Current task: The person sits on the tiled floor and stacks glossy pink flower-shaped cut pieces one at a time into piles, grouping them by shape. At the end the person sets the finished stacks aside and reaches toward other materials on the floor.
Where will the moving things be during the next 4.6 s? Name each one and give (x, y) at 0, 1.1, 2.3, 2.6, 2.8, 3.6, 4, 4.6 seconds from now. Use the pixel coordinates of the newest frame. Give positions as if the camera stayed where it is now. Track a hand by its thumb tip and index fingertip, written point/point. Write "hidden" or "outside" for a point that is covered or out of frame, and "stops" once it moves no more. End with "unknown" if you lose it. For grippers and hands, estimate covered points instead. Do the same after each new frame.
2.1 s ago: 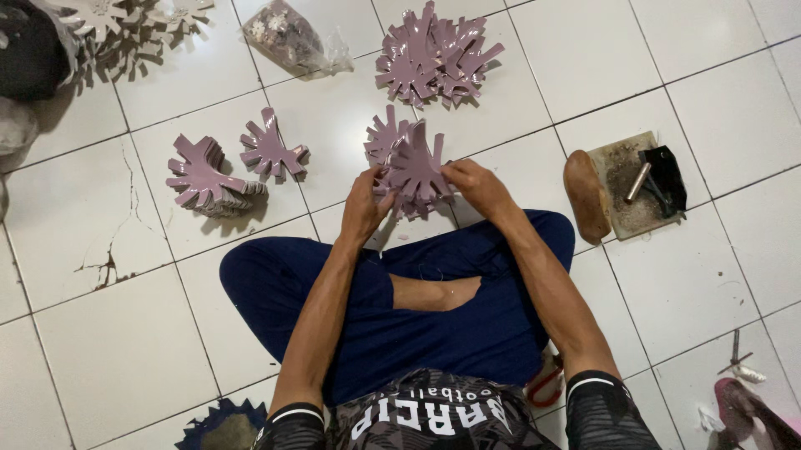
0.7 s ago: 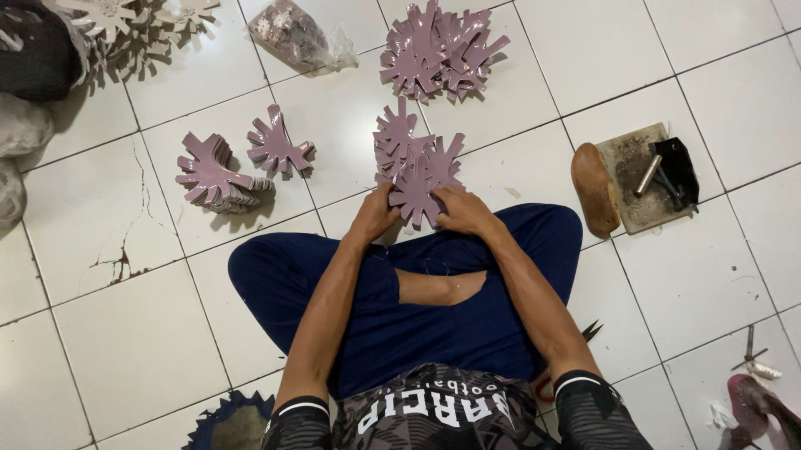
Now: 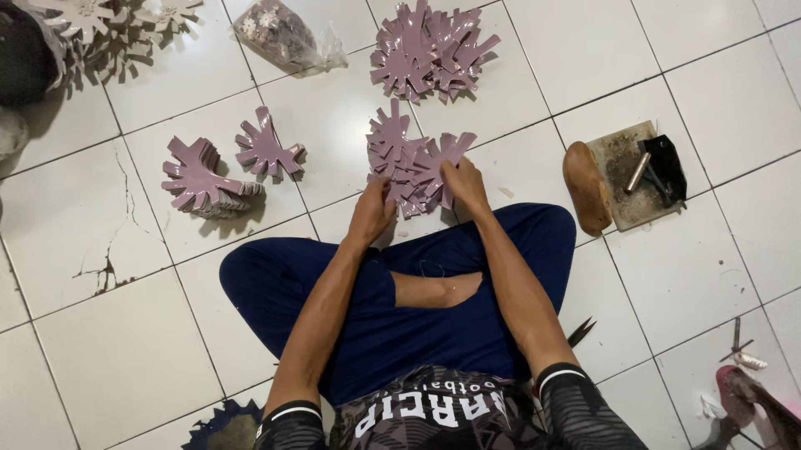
stack of glossy pink flower-shaped pieces: (411, 175) (401, 161) (409, 165) (404, 175) (411, 176) (400, 184) (402, 185) (404, 163)
left hand: (395, 196)/(391, 172) (400, 201)/(395, 190) (393, 189)/(389, 179) (403, 207)/(403, 195) (404, 204)/(399, 184) (401, 214)/(392, 195) (405, 221)/(398, 206) (380, 194)/(365, 171)
right hand: (440, 160)/(444, 161) (399, 131)/(407, 133) (430, 152)/(435, 145) (418, 185)/(429, 168) (428, 186)/(438, 180) (404, 192)/(414, 180) (405, 202)/(422, 186) (403, 138)/(408, 143)

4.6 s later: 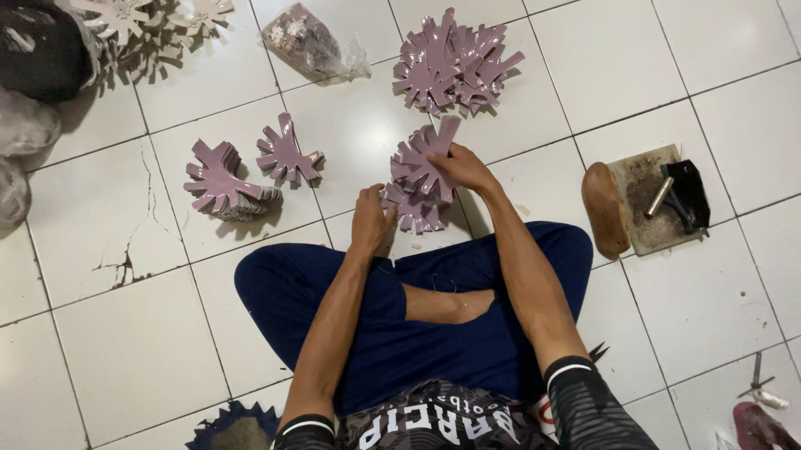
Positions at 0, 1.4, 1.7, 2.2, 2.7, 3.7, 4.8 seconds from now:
stack of glossy pink flower-shaped pieces: (422, 175) (421, 191) (407, 201) (409, 202) (419, 193) (418, 196) (421, 203)
left hand: (396, 205)/(382, 181) (396, 204)/(385, 184) (386, 203)/(379, 187) (389, 212)/(376, 195) (398, 215)/(389, 186) (397, 207)/(393, 183) (413, 219)/(408, 200)
right hand: (423, 151)/(427, 156) (416, 195)/(428, 193) (405, 208)/(416, 194) (400, 201)/(406, 188) (416, 192)/(428, 180) (414, 189)/(416, 177) (435, 204)/(431, 187)

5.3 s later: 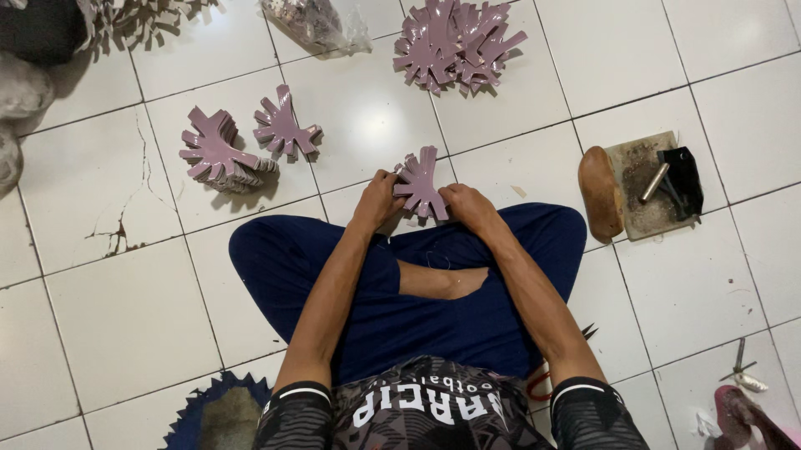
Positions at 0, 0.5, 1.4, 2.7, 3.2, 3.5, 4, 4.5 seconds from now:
stack of glossy pink flower-shaped pieces: (421, 186) (433, 177) (421, 182) (417, 189) (413, 192) (348, 134) (271, 123) (335, 133)
left hand: (406, 199)/(402, 174) (405, 196)/(400, 172) (402, 196)/(396, 177) (400, 192)/(401, 178) (397, 196)/(396, 185) (317, 155)/(307, 133) (362, 192)/(360, 198) (351, 198)/(348, 192)
right hand: (447, 202)/(436, 188) (469, 197)/(455, 175) (438, 199)/(435, 184) (438, 202)/(430, 194) (434, 205)/(432, 199) (390, 156)/(380, 147) (320, 141)/(310, 127) (384, 149)/(383, 150)

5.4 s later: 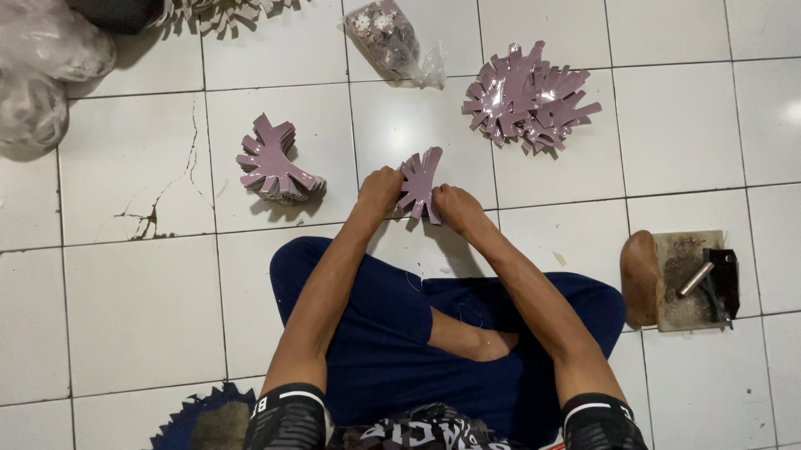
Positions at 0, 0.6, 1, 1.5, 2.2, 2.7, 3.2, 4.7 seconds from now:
stack of glossy pink flower-shaped pieces: (421, 185) (418, 185) (359, 142) (353, 136) stops
bunch of glossy pink flower-shaped pieces: hidden hidden hidden hidden (514, 102) (465, 218) (459, 208) (468, 210)
thin stack of glossy pink flower-shaped pieces: hidden hidden hidden hidden hidden (529, 203) (519, 224) (519, 224)
left hand: (397, 187)/(395, 183) (380, 183)/(378, 165) unknown
right hand: (442, 202)/(440, 198) (444, 209)/(443, 205) (396, 162)/(395, 161) (423, 184)/(435, 151) (513, 117)/(543, 95) (490, 227)/(492, 216) (475, 219)/(475, 206) (478, 206)/(489, 200)

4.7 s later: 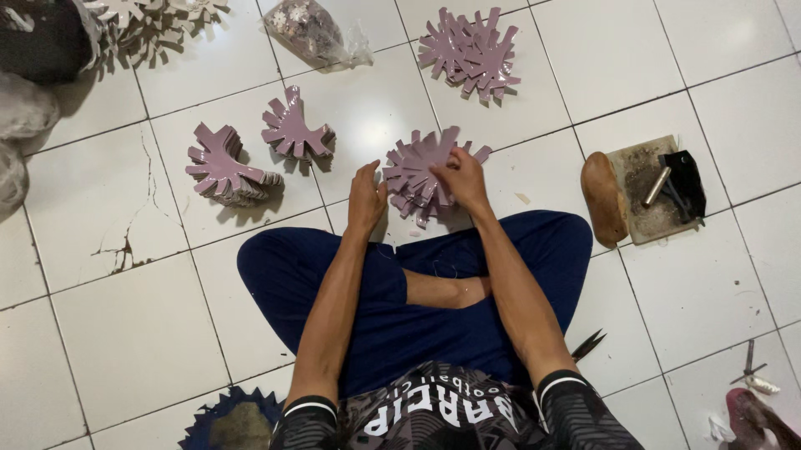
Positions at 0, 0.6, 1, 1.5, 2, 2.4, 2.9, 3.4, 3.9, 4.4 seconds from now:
bunch of glossy pink flower-shaped pieces: (422, 172) (420, 171) (404, 176) (422, 178) (411, 185) (413, 187) (424, 181) (415, 186) (406, 188) (415, 191)
left hand: (387, 179)/(380, 158) (388, 177)/(381, 166) (386, 186)/(385, 178) (393, 197)/(386, 183) (396, 197)/(392, 174) (394, 195)/(387, 173) (396, 197)/(389, 183) (395, 202)/(391, 184) stops
right hand: (430, 166)/(440, 159) (425, 142)/(430, 152) (388, 166)/(409, 151) (434, 151)/(437, 159) (411, 183)/(429, 167) (457, 157)/(461, 170) (428, 167)/(436, 161) (415, 181)/(429, 175) (393, 184)/(414, 168) (435, 206)/(424, 175)

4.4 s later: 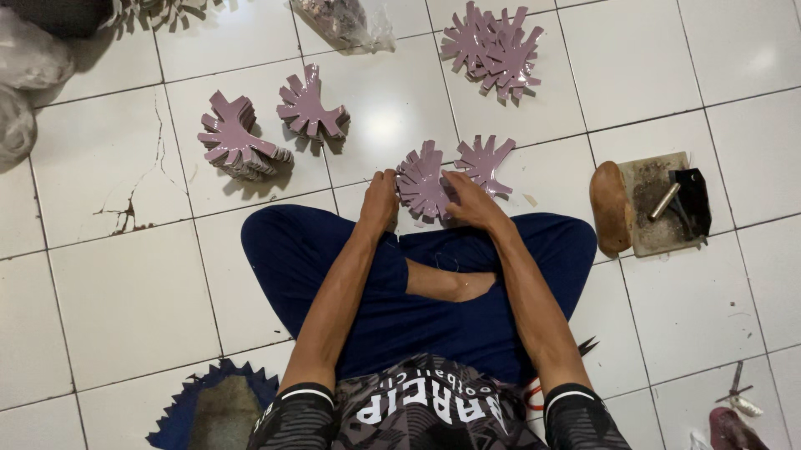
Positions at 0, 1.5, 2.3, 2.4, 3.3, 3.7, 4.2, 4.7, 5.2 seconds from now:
bunch of glossy pink flower-shaped pieces: (424, 183) (436, 182) (424, 195) (425, 196) (307, 103) (317, 110) (316, 113) (310, 108) (310, 108)
left hand: (398, 189)/(398, 170) (406, 206)/(403, 175) (410, 198)/(408, 185) (410, 196)/(408, 185) (287, 115)/(284, 108) (292, 119)/(293, 115) (285, 109)/(286, 107) (445, 173)/(441, 156) (453, 171)/(453, 157)
right hand: (443, 200)/(436, 167) (466, 204)/(465, 186) (439, 207)/(429, 198) (438, 210)/(429, 200) (337, 119)/(335, 115) (345, 127)/(342, 126) (369, 129)/(362, 106) (492, 166)/(514, 166) (489, 195)/(488, 172)

